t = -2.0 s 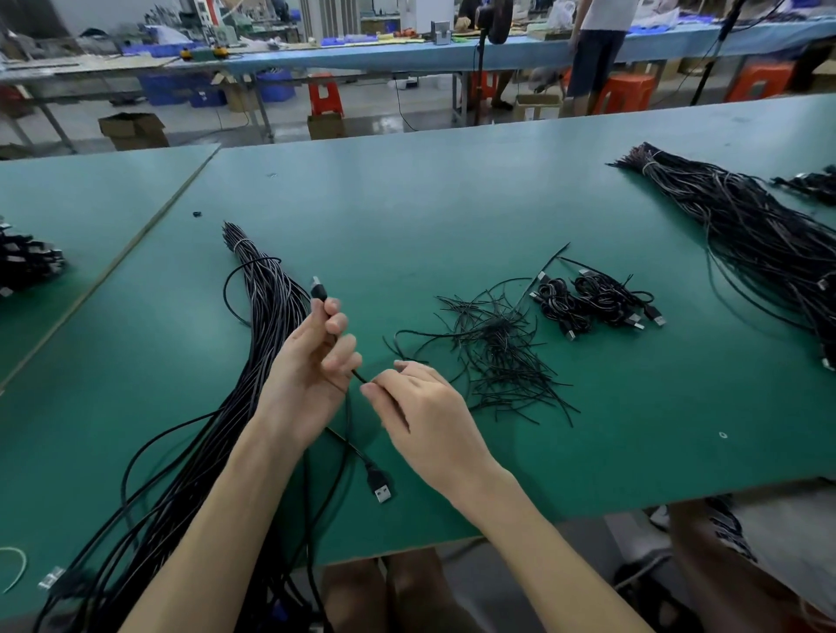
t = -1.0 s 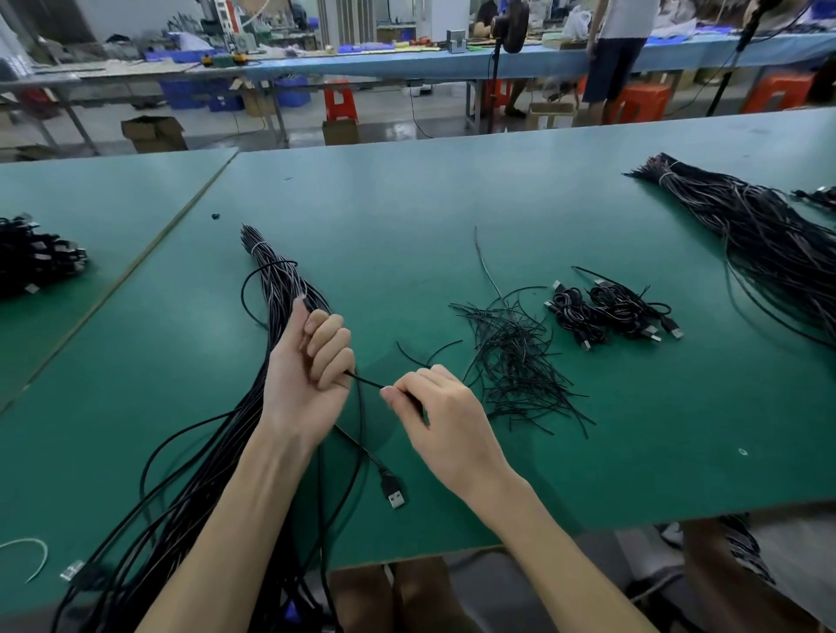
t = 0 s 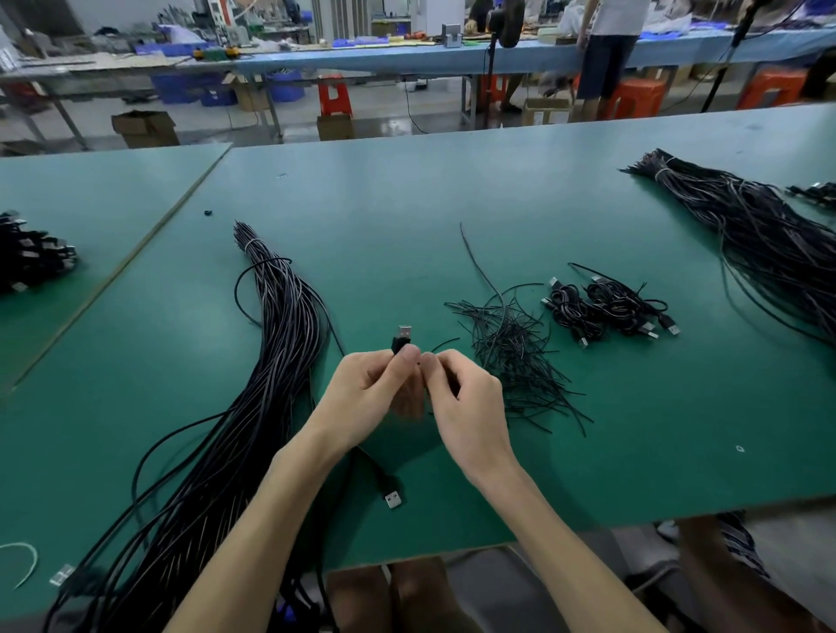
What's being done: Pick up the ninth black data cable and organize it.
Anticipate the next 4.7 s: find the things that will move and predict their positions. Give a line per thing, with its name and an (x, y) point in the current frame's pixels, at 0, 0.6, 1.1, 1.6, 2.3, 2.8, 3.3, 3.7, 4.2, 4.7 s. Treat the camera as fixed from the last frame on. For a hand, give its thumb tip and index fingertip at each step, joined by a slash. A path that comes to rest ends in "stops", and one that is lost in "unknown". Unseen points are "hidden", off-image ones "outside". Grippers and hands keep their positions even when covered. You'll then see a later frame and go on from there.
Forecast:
black USB data cable: (404, 346) (403, 348) (361, 367) (400, 350) (389, 358) (375, 363) (388, 374) (391, 377) (403, 367) (393, 343)
left hand: (416, 345)/(417, 400) (414, 349)/(435, 342) (327, 302)/(362, 317) (407, 348)/(392, 406) (383, 330)/(404, 331) (326, 303)/(344, 344) (382, 321)/(357, 380) (381, 318)/(361, 377) (402, 333)/(378, 393) (397, 334)/(413, 369)
right hand: (426, 354)/(418, 387) (425, 361)/(413, 362) (390, 384)/(389, 411) (414, 385)/(409, 404) (407, 377)/(400, 365) (383, 388)/(395, 410) (403, 369)/(432, 417) (407, 364)/(423, 411) (413, 356)/(422, 404) (412, 368)/(405, 341)

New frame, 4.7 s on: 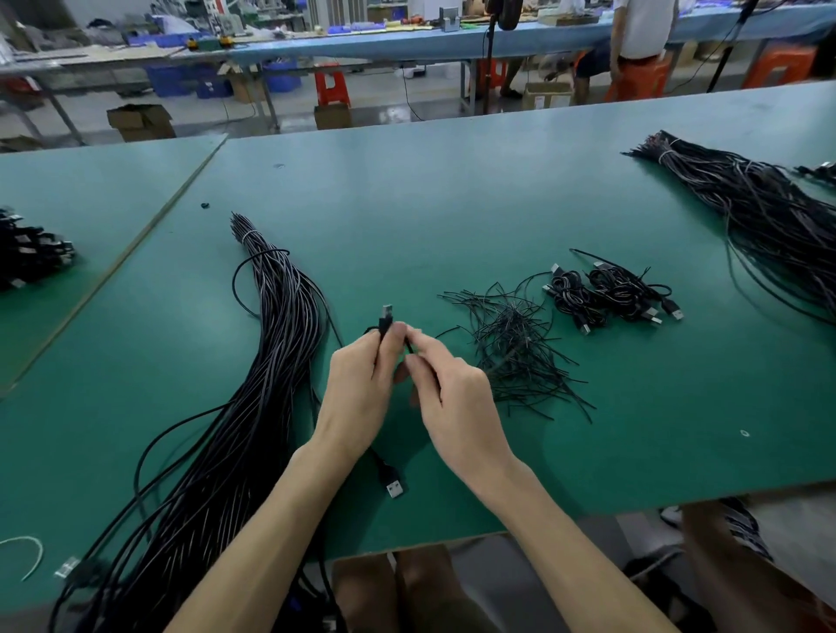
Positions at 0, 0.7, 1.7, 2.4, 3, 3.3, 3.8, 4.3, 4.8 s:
black USB data cable: (392, 333) (365, 350) (389, 344) (392, 332) (398, 339) stops
left hand: (396, 323)/(412, 359) (326, 296)/(327, 352) (369, 308)/(418, 324) (389, 328)/(402, 336) (396, 336)/(404, 353) (399, 342)/(421, 347) (407, 337)/(418, 352) (395, 334)/(411, 347) (390, 336)/(401, 349)
right hand: (411, 357)/(404, 330) (378, 377)/(416, 406) (408, 363)/(401, 368) (393, 366)/(410, 350) (404, 378)/(395, 330) (406, 378)/(402, 336) (409, 371)/(412, 333) (404, 376)/(411, 334) (404, 361)/(410, 332)

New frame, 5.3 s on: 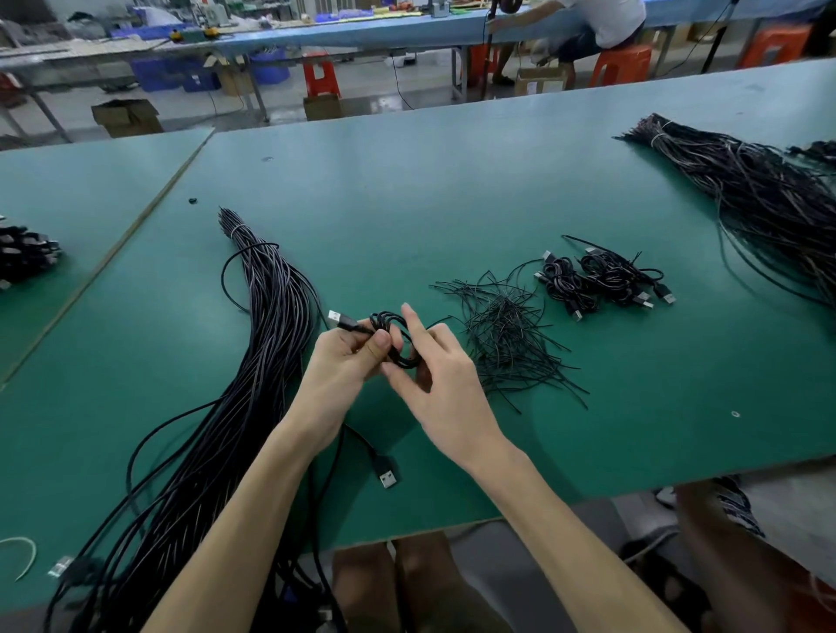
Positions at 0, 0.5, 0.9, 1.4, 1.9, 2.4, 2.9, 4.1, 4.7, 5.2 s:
black USB data cable: (393, 335) (388, 335) (386, 337) (383, 331) (382, 328) (380, 326) (388, 340) (361, 335) (364, 330) (382, 344)
black twist tie: hidden hidden hidden hidden hidden hidden hidden hidden (394, 316) (394, 334)
left hand: (388, 333)/(400, 346) (389, 332)/(402, 352) (393, 340)/(386, 343) (403, 336)/(408, 346) (395, 334)/(403, 346) (393, 334)/(402, 337) (406, 351)/(411, 345) (371, 331)/(371, 331) (373, 327)/(379, 331) (394, 345)/(402, 349)
right hand: (384, 362)/(408, 300) (396, 360)/(398, 306) (404, 357)/(396, 315) (409, 359)/(394, 310) (395, 363)/(399, 303) (400, 352)/(398, 358) (408, 360)/(401, 377) (421, 327)/(423, 320) (399, 316)/(403, 319) (407, 337)/(401, 336)

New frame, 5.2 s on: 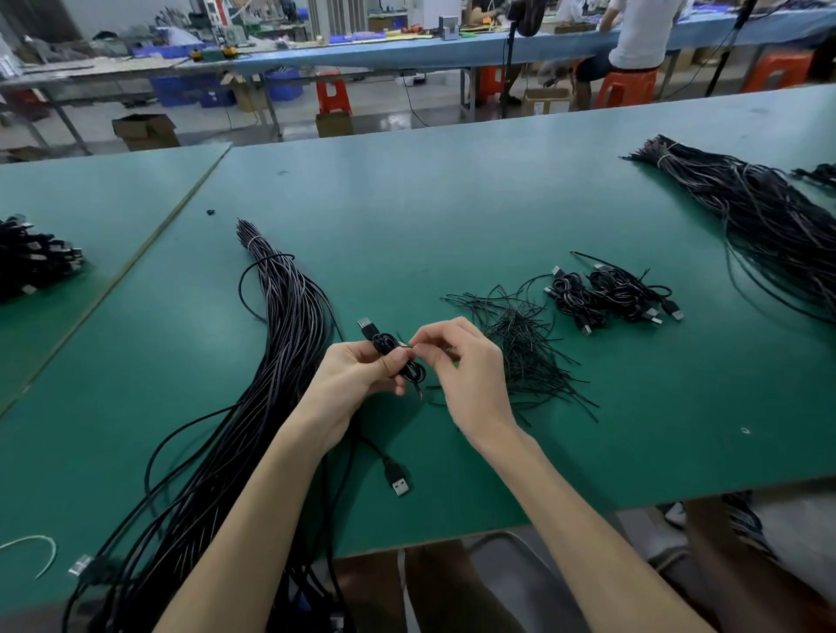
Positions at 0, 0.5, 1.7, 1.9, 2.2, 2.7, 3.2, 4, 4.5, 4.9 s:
black USB data cable: (395, 354) (401, 361) (408, 357) (408, 356) (401, 352) (398, 346) (400, 343) (410, 348) (421, 348) (422, 347)
black twist tie: (406, 345) (402, 355) (413, 350) (413, 347) (404, 344) (400, 343) (403, 340) (416, 340) (422, 340) (424, 339)
left hand: (406, 355)/(414, 358) (414, 367)/(419, 368) (407, 372)/(416, 367) (406, 369)/(415, 362) (401, 364)/(410, 355) (403, 354)/(399, 345) (405, 350)/(394, 332) (421, 354)/(410, 343) (442, 387)/(415, 339) (423, 391)/(418, 337)

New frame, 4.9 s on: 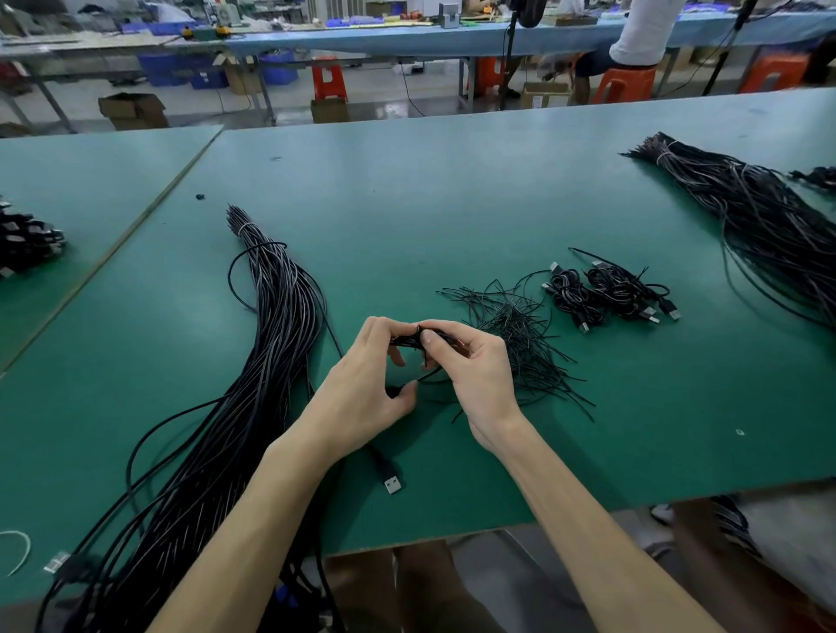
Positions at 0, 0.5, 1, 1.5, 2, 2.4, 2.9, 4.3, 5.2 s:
black twist tie: (421, 333) (422, 332) (426, 331) (419, 333) (417, 333) (418, 332) (413, 334) (416, 335) (408, 347)
left hand: (419, 386)/(414, 330) (407, 377)/(419, 326) (419, 377)/(421, 322) (398, 351)/(409, 327) (405, 352)/(408, 329) (403, 348)/(410, 324) (399, 344)/(408, 323) (408, 341)/(419, 325) (403, 369)/(409, 336)
right hand: (425, 336)/(415, 326) (427, 335)/(418, 323) (431, 334)/(422, 322) (424, 336)/(415, 325) (422, 337)/(415, 326) (425, 337)/(416, 325) (417, 342)/(412, 327) (422, 341)/(419, 330) (412, 356)/(407, 334)

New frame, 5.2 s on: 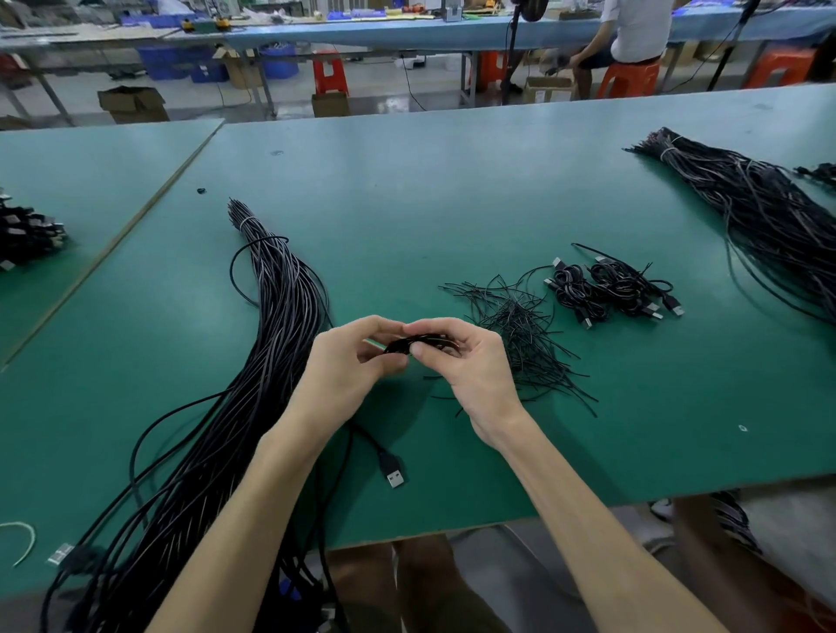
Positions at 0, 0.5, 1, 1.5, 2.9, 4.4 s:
black USB data cable: (418, 343) (412, 323) (412, 322) (409, 323) (413, 323) (414, 317)
left hand: (404, 364)/(411, 331) (402, 339)/(404, 312) (403, 338)/(405, 316) (395, 336)/(397, 311) (399, 339)/(406, 319) (402, 333)/(404, 316)
right hand: (414, 351)/(410, 329) (423, 337)/(428, 314) (423, 338)/(416, 335) (420, 335)/(417, 332) (418, 339)/(419, 334) (413, 328)/(413, 344)

